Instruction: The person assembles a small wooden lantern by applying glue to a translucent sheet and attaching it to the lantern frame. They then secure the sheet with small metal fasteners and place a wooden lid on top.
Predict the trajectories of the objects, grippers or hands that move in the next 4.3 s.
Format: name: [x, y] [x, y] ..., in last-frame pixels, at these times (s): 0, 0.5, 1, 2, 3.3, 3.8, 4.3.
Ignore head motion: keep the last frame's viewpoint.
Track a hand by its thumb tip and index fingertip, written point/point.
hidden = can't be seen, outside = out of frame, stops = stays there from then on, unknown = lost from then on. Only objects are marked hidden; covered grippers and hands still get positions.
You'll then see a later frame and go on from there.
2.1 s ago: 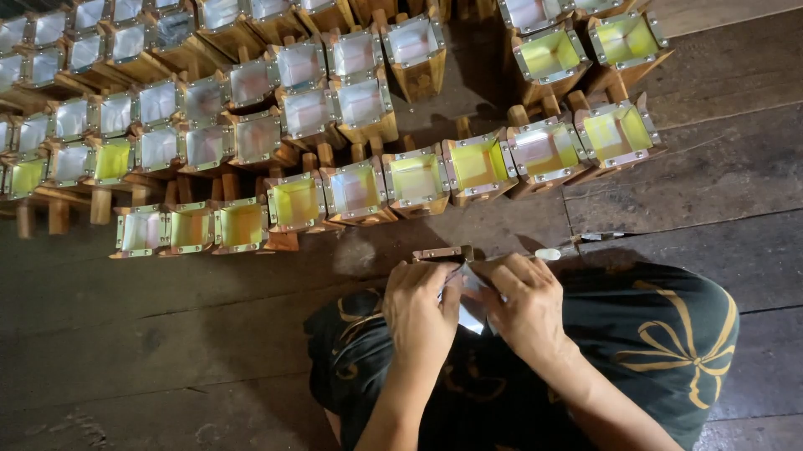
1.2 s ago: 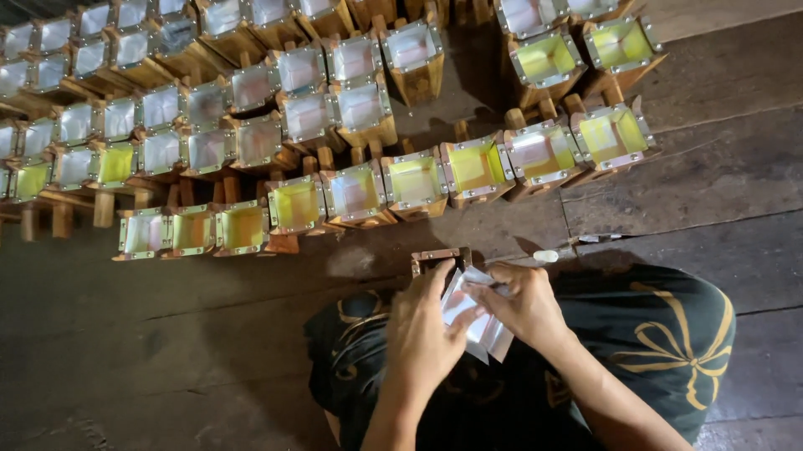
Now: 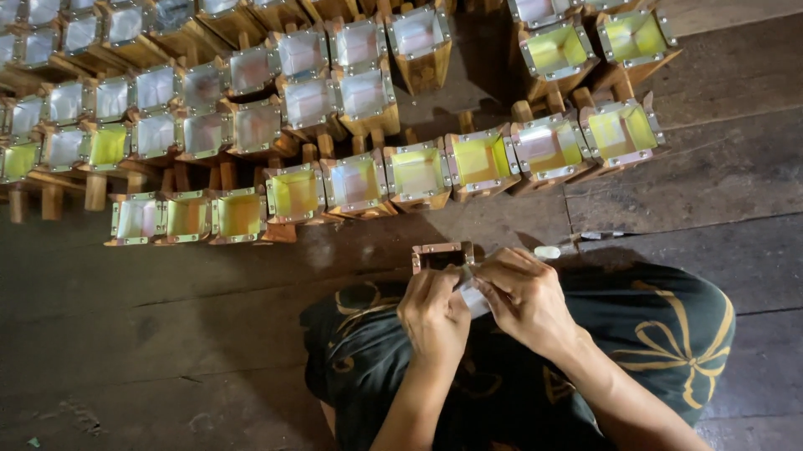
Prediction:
translucent folded sheet: [472, 296] [475, 292] [470, 262] [480, 310] [499, 289] [490, 298] [486, 298]
left hand: [451, 268]/[461, 280] [444, 269]/[453, 274] [467, 261]/[438, 252] [469, 287]/[464, 287] [463, 280]/[462, 262] [471, 281]/[474, 265] [464, 280]/[475, 274]
right hand: [477, 277]/[477, 286] [472, 268]/[478, 282] [486, 264]/[495, 250] [501, 284]/[487, 286] [531, 271]/[528, 247] [489, 268]/[492, 261] [488, 273]/[486, 271]

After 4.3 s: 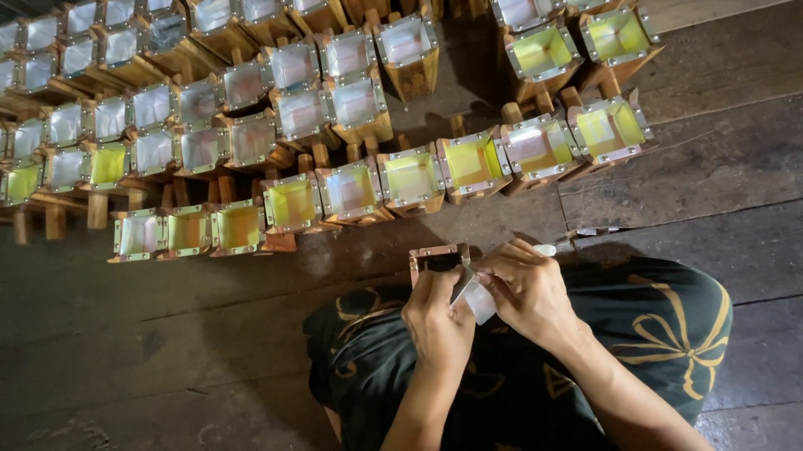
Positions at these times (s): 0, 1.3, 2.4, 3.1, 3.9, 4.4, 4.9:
translucent folded sheet: [476, 297] [475, 299] [482, 305] [476, 300] [460, 278] [478, 294] [484, 311]
left hand: [454, 281]/[464, 274] [472, 266]/[459, 255] [453, 287]/[460, 266] [447, 287]/[461, 283] [426, 278]/[416, 250] [455, 283]/[455, 264] [456, 300]/[468, 288]
right hand: [477, 272]/[475, 270] [478, 270]/[480, 266] [472, 284]/[479, 269] [482, 286]/[474, 277] [508, 256]/[498, 256] [481, 276]/[480, 274] [487, 280]/[486, 283]

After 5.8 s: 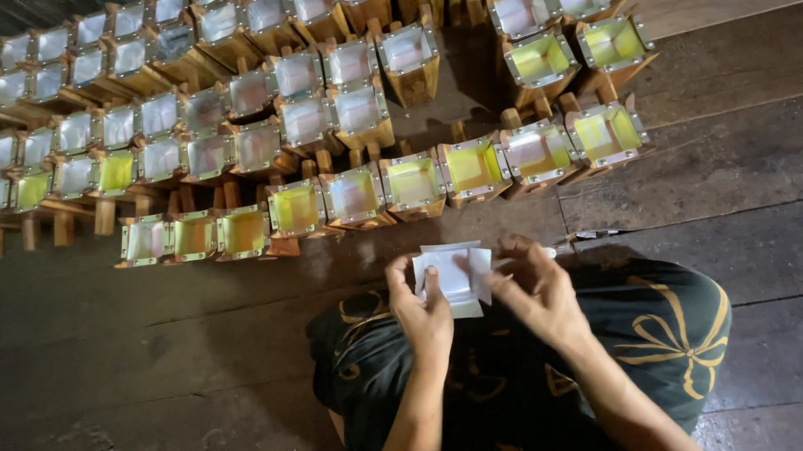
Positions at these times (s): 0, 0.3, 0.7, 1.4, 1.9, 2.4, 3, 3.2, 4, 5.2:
translucent folded sheet: [452, 277] [473, 286] [473, 295] [476, 311] [465, 295] [459, 281] [474, 310] [475, 311] [462, 287] [479, 311]
left hand: [427, 270]/[412, 259] [464, 280]/[428, 241] [471, 281]/[456, 272] [445, 296]/[452, 291] [437, 276]/[432, 272] [436, 274]/[419, 252] [450, 275]/[460, 280] [445, 285]/[457, 281] [425, 269]/[430, 264] [458, 278]/[464, 278]
right hand: [487, 283]/[499, 248] [486, 266]/[494, 271] [486, 267]/[490, 262] [473, 284]/[476, 276] [494, 260]/[495, 280] [479, 280]/[481, 269] [473, 285]/[482, 290] [473, 286]/[479, 286] [491, 270]/[494, 247] [479, 275]/[476, 278]

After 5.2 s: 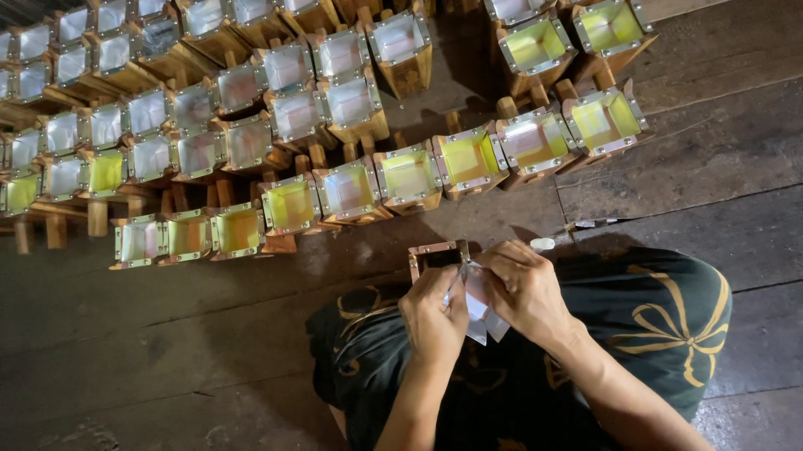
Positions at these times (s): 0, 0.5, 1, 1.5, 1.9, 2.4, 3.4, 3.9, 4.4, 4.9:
translucent folded sheet: [479, 304] [487, 305] [468, 280] [481, 310] [476, 305] [549, 241] [476, 271] [464, 297] [464, 306] [441, 274]
left hand: [457, 272]/[464, 272] [448, 281]/[463, 281] [431, 263]/[427, 261] [450, 291]/[460, 276] [472, 300]/[450, 279] [373, 317]/[371, 301] [449, 319]/[426, 257] [456, 330]/[424, 298] [443, 316]/[422, 285] [427, 302]/[409, 281]
right hand: [478, 267]/[475, 271] [475, 270]/[479, 279] [484, 291]/[483, 267] [482, 283]/[483, 282] [488, 285]/[492, 277] [576, 228]/[584, 225] [492, 271]/[508, 260] [477, 324]/[496, 298] [491, 297]/[491, 279] [461, 258]/[461, 246]

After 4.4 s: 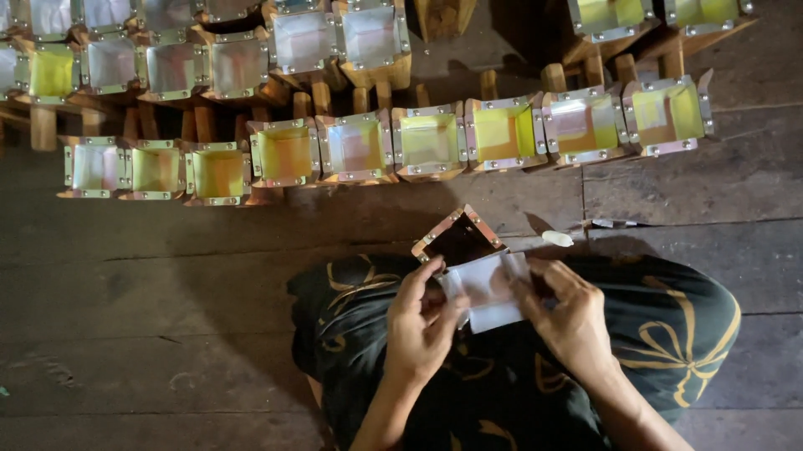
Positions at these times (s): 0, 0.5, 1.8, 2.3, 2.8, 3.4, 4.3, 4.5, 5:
translucent folded sheet: [486, 291] [460, 249] [459, 255] [461, 259] [463, 258] [463, 257] [458, 260] [460, 259] [464, 265]
wooden lantern frame with metal rim: [458, 246] [457, 255] [457, 258] [459, 261] [461, 261] [461, 260] [457, 261] [459, 261] [462, 267]
left hand: [462, 300]/[441, 261] [439, 276]/[421, 251] [433, 271]/[405, 243] [437, 272]/[416, 246] [437, 273]/[421, 248] [443, 271]/[425, 247] [470, 290]/[423, 241] [467, 286]/[424, 239] [442, 274]/[426, 250]
right hand: [517, 285]/[519, 265] [485, 235]/[487, 222] [498, 244]/[485, 227] [486, 250]/[487, 229] [475, 232]/[483, 223] [470, 224]/[480, 219] [466, 282]/[479, 231] [469, 280]/[483, 234] [483, 263]/[488, 242]

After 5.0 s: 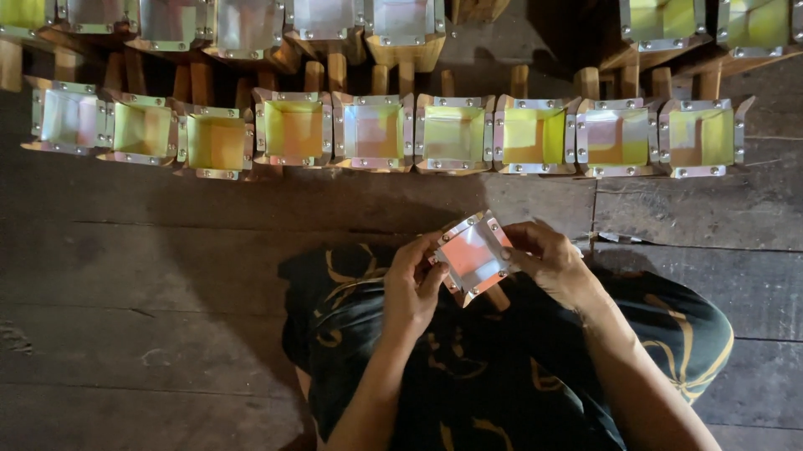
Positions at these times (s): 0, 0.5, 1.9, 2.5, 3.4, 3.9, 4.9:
translucent folded sheet: [470, 256] [472, 257] [483, 269] [482, 268] [478, 267] [496, 261] [498, 258]
wooden lantern frame with metal rim: [470, 258] [472, 259] [482, 271] [479, 270] [480, 269] [496, 263] [498, 260]
left hand: [448, 263]/[433, 236] [465, 268]/[432, 224] [457, 268]/[451, 221] [476, 243]/[461, 232] [458, 257]/[444, 237] [441, 273]/[431, 246] [483, 283]/[490, 277]
right hand: [491, 256]/[496, 234] [513, 265]/[510, 224] [502, 270]/[511, 240] [492, 246]/[497, 233] [467, 245]/[490, 235] [512, 265]/[538, 237] [487, 292]/[500, 289]

